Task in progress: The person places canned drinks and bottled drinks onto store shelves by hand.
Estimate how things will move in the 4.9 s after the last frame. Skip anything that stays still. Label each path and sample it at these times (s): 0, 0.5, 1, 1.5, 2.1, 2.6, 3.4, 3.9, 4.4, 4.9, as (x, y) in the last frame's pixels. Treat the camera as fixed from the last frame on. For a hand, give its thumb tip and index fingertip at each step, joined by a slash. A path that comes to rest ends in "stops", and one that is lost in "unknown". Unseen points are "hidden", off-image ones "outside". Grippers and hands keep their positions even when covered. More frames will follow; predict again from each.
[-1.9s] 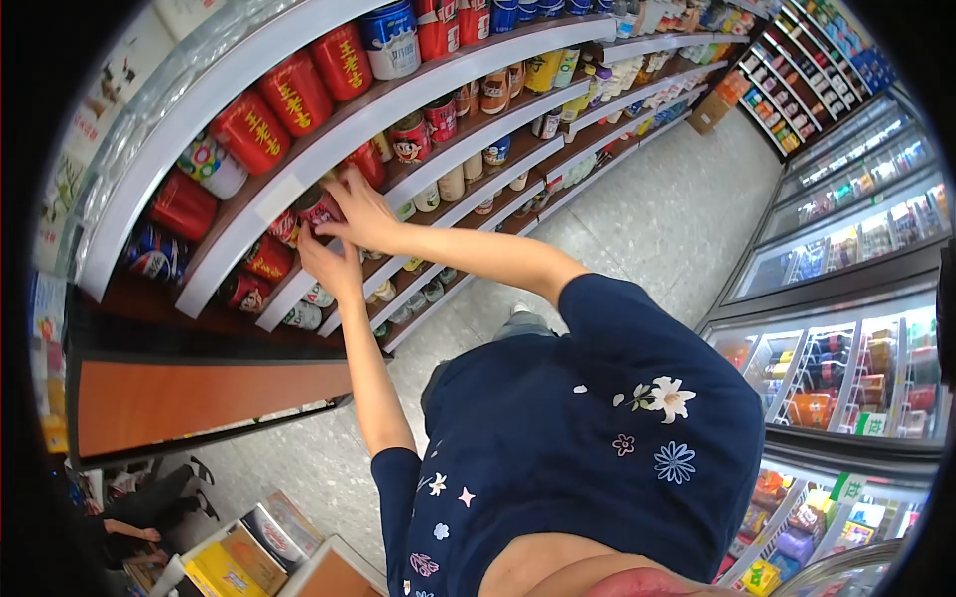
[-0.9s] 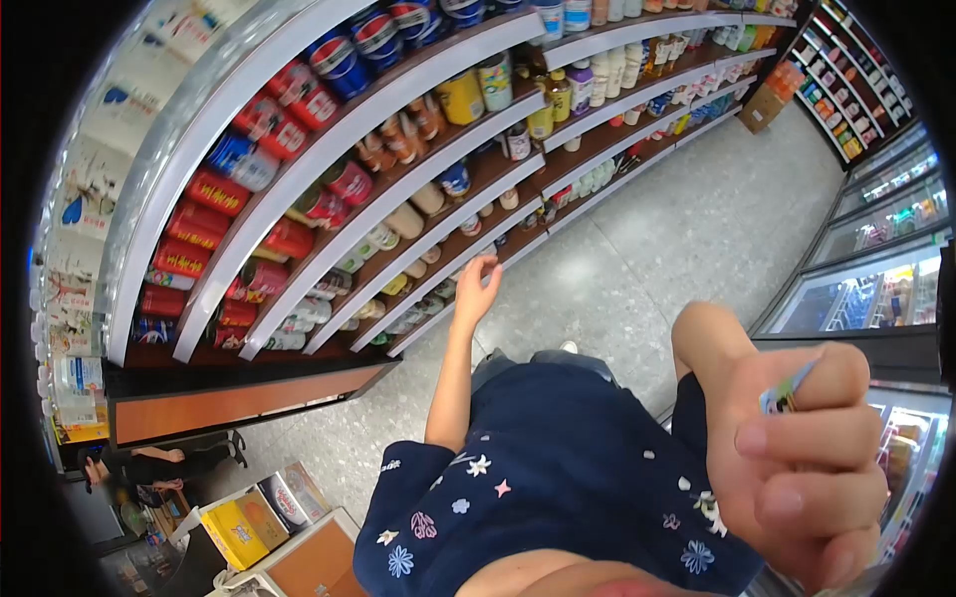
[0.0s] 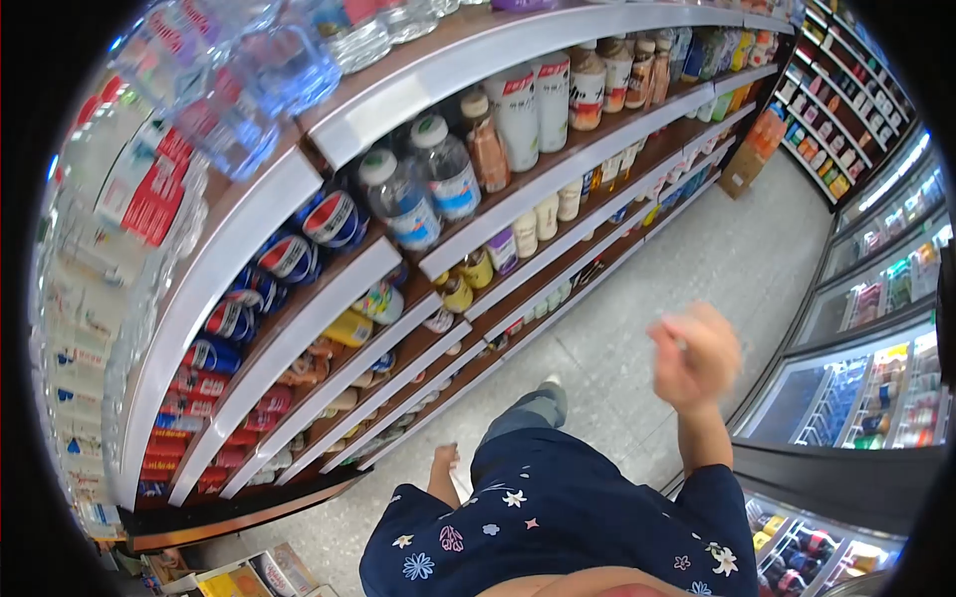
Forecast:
coconut latte bottle with white cap: (615, 75) (615, 75) (615, 75) (615, 75) (616, 74) (676, 87) (599, 80) (599, 80) (584, 82) (549, 100)
coconut latte bottle with white cap: (587, 87) (587, 87) (587, 87) (587, 87) (587, 87) (585, 70) (619, 67) (610, 68) stops
tall white bottle with red band: (553, 101) (553, 101) (553, 101) (553, 101) (553, 101) (553, 101) (553, 101) (559, 98) (577, 140) (598, 115)
left hand: (457, 442)/(459, 449) (547, 306)/(530, 328) (556, 342)/(556, 364) (617, 313)/(604, 323) (648, 139)/(617, 126) (602, 111)/(581, 89) (585, 128)/(549, 119) (588, 116)/(544, 106) (585, 153)/(547, 129) (626, 134)/(586, 108)
right hand: (657, 325)/(657, 321) (637, 259)/(636, 256) (684, 314)/(679, 323) (675, 195)/(671, 195) (613, 57)/(621, 33) (686, 94)/(684, 66) (637, 93)/(638, 76) (663, 149)/(660, 146) (578, 111)/(588, 91) (598, 117)/(590, 98)

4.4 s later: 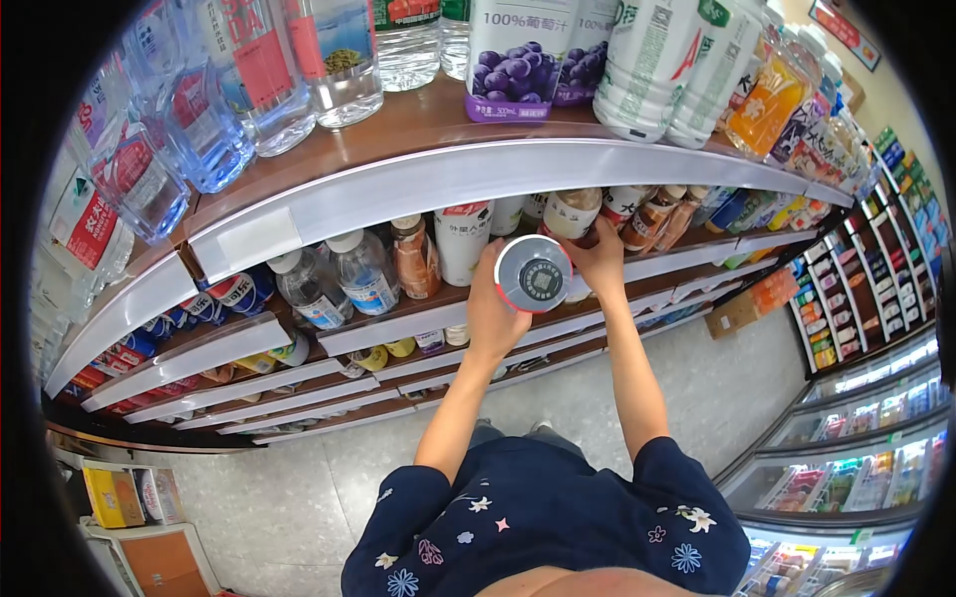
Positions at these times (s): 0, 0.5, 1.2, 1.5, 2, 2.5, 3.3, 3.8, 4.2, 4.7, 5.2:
coconut latte bottle with white cap: (572, 212) (514, 222) stops
coconut latte bottle with white cap: (623, 201) (623, 201) (623, 201) (623, 201) (623, 201) (623, 201) (632, 199) (689, 238) (645, 228) (618, 203) (624, 190)
tall white bottle with red band: (532, 275) (562, 263) (597, 207) (595, 201) stops
small brown coffee bottle: (651, 218) (651, 218) (651, 218) (654, 213) (605, 233) (567, 217) (554, 213) stops
small brown coffee bottle: (680, 218) (680, 218) (680, 218) (677, 212) (676, 214) (643, 214) (624, 217) (642, 201) (652, 197) stops
left hand: (533, 294)/(502, 252) (582, 298)/(545, 256) (622, 230)/(608, 216) (677, 239)/(645, 212) (634, 241)/(606, 237) (591, 236)/(567, 229) (630, 261)/(602, 233) (638, 241)/(630, 211) (609, 275)/(606, 253) (623, 271)/(596, 233) (624, 220)/(590, 205)
right hand: (553, 239)/(581, 217) (571, 256)/(575, 229) (677, 241)/(693, 219) (671, 238)/(687, 216) (672, 241)/(685, 216) (644, 245)/(655, 214) (639, 182)/(650, 161) (708, 247)/(724, 229) (671, 231)/(679, 209) (647, 189)/(662, 170) (700, 258)/(696, 253)

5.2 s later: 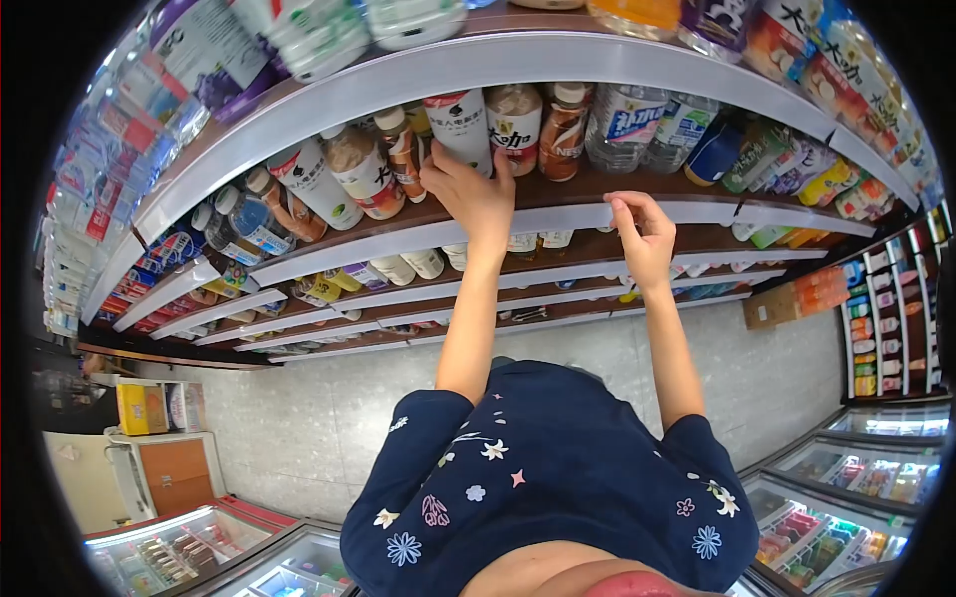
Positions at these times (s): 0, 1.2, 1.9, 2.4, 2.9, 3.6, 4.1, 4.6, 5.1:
tall white bottle with red band: (460, 131) (549, 136) (587, 140) stops
small brown coffee bottle: (563, 131) (643, 224) (502, 170) (470, 137) (474, 146) stops
left hand: (499, 155)/(432, 142) (580, 173)/(528, 143) (531, 204)/(485, 178) (487, 187)/(450, 156) (482, 204)/(450, 172) (660, 491)/(663, 480) (728, 572)/(736, 562) (789, 566)/(788, 554) (790, 466)/(786, 454)
right hand: (612, 204)/(610, 198) (625, 253)/(650, 194) (507, 204)/(522, 149) (508, 237)/(510, 207) (551, 320)/(553, 310) (582, 369)/(579, 359) (620, 385)/(614, 374) (655, 373)/(652, 362) (640, 394)/(635, 387)

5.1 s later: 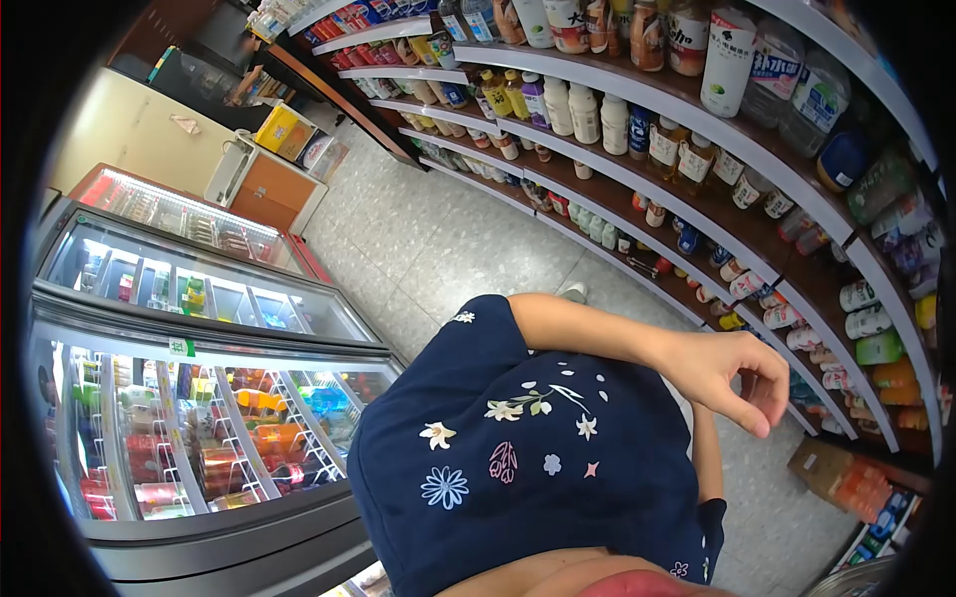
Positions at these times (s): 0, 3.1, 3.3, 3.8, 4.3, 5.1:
left hand: (757, 440)/(762, 426) (579, 321)/(572, 320) (576, 311)/(572, 310) (573, 315)/(572, 315) (568, 315)/(566, 315) (602, 246)/(596, 249)
right hand: (670, 368)/(671, 360) (661, 416)/(659, 416) (661, 416)/(660, 415) (662, 417)/(661, 419) (664, 414)/(663, 414) (711, 360)/(713, 356)

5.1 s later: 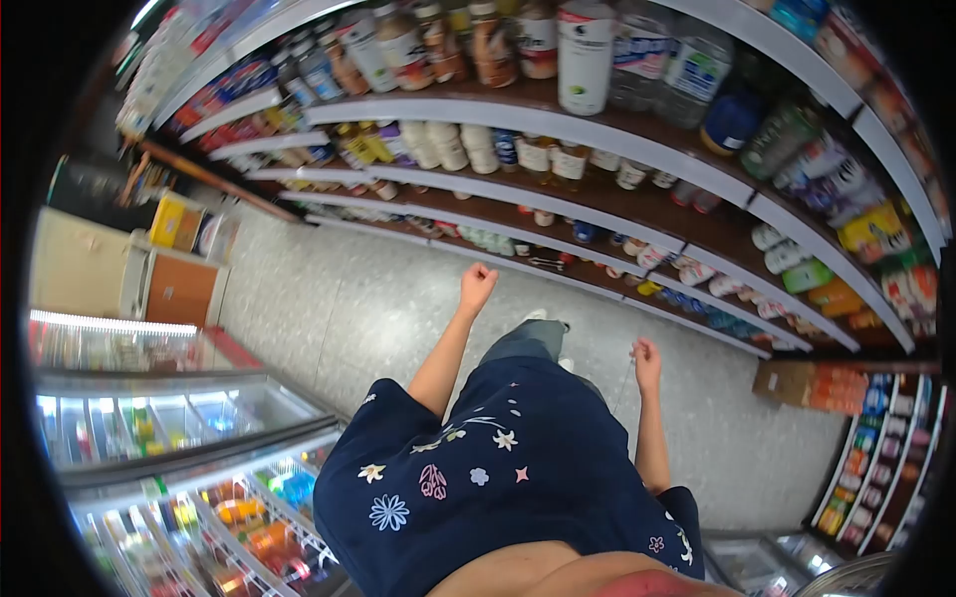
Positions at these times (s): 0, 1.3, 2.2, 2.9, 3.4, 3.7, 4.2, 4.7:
tall white bottle with red band: (586, 58) (556, 50) stops
dark blue bottle: (733, 118) (733, 118) (733, 122) (730, 123) (735, 110) (755, 125) (768, 133) (768, 133)
green-label tea bottle: (780, 140) (780, 140) (780, 140) (781, 133) (747, 161) (749, 167) (733, 105) (736, 106)
left hand: (496, 274)/(490, 279) (566, 73)/(520, 34) (674, 120)/(657, 90) (735, 156)/(714, 111) (723, 162)/(716, 117) (715, 178)/(717, 138) (687, 161)/(687, 140) (723, 158)/(707, 121)
right hand: (636, 344)/(638, 339) (681, 70)/(703, 52) (721, 114)/(765, 99) (764, 137)/(804, 140) (757, 173)/(789, 157) (747, 170)/(785, 151) (729, 120)/(761, 108) (801, 170)/(828, 173)

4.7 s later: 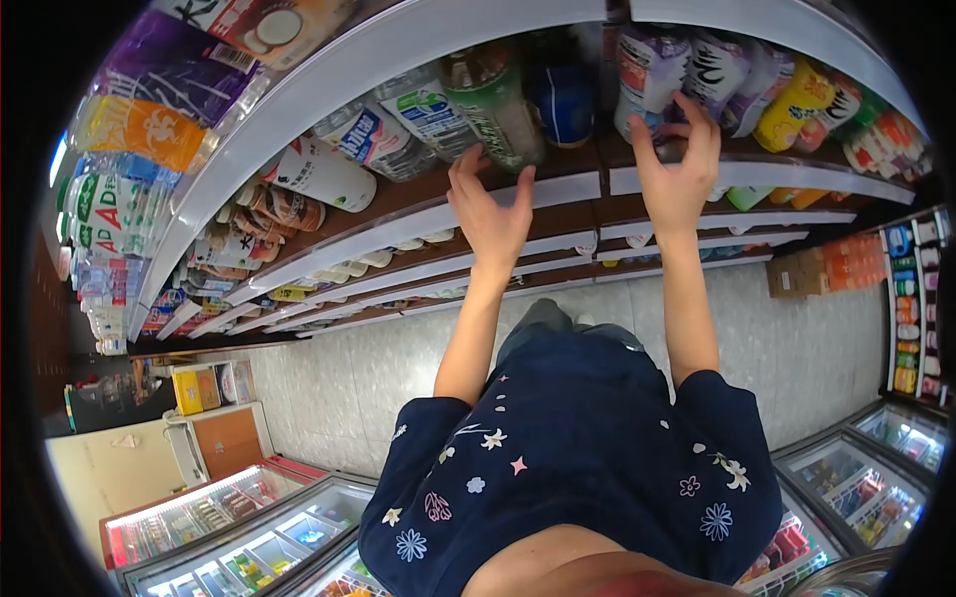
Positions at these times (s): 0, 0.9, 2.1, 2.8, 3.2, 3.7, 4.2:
purple and white soda bottle: (648, 84) (601, 114) (655, 71) (716, 75) (716, 75) hidden hidden
purple and white soda bottle: (713, 76) (713, 76) (710, 78) (754, 178) (653, 81) (626, 89) (626, 89)
left hand: (528, 172)/(479, 149) (584, 186)/(539, 144) (665, 111)/(616, 64) (645, 135)/(647, 90) (544, 179)/(545, 168) (433, 272)/(422, 247) (417, 381)/(417, 377)
right hand: (629, 119)/(673, 94) (610, 157)/(648, 114) (688, 118)/(732, 100) (692, 177)/(714, 156) (619, 126)/(663, 108) (595, 205)/(612, 190) (497, 351)/(505, 339)

